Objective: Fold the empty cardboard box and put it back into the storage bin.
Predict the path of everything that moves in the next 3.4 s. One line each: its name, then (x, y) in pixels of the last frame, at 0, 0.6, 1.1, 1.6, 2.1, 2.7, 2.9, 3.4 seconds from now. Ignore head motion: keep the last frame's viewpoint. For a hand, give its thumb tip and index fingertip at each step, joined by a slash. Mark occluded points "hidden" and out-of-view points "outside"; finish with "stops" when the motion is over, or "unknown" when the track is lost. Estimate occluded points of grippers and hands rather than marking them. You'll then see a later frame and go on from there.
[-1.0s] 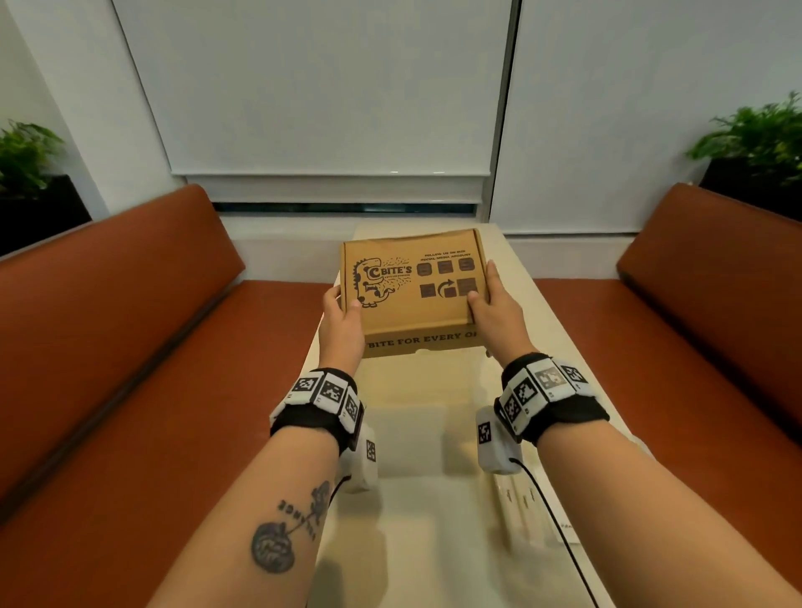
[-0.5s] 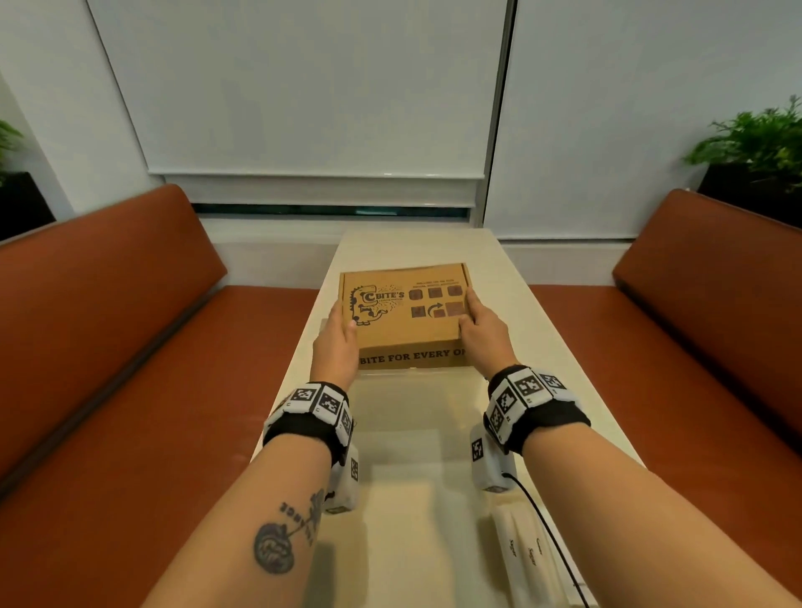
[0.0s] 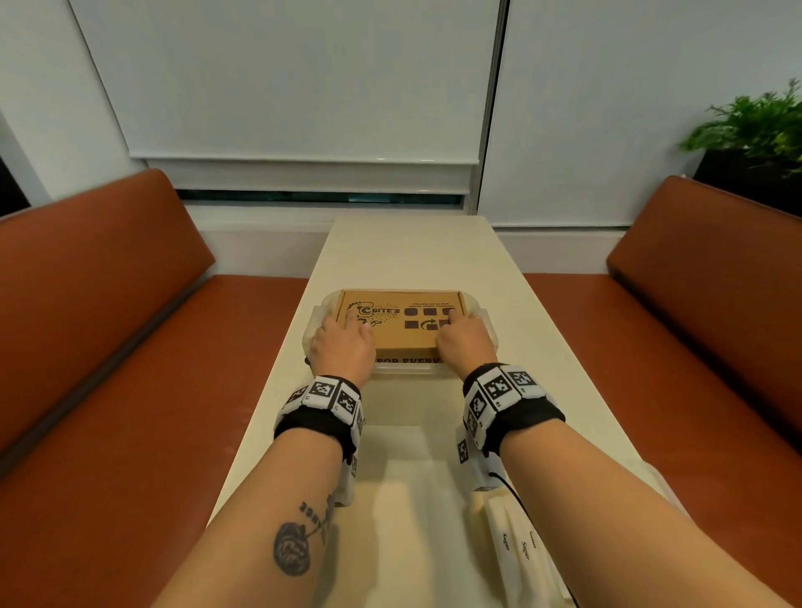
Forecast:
clear plastic tray of sweetener packets: (583, 539) (583, 539) (583, 539) (583, 539) (595, 562) (587, 563) (546, 567) (485, 574)
left hand: (362, 320)/(349, 308) (375, 331)/(368, 319) (371, 334)/(369, 324) (434, 340)/(425, 316) (483, 489)/(471, 490) (459, 492)/(457, 493) (422, 495)/(422, 496) (358, 499)/(360, 502)
right hand: (450, 327)/(448, 322) (427, 339)/(428, 331) (431, 343)/(426, 336) (459, 327)/(461, 312) (663, 476)/(649, 458) (683, 527)/(666, 525) (646, 533)/(632, 535) (584, 539)/(576, 535)

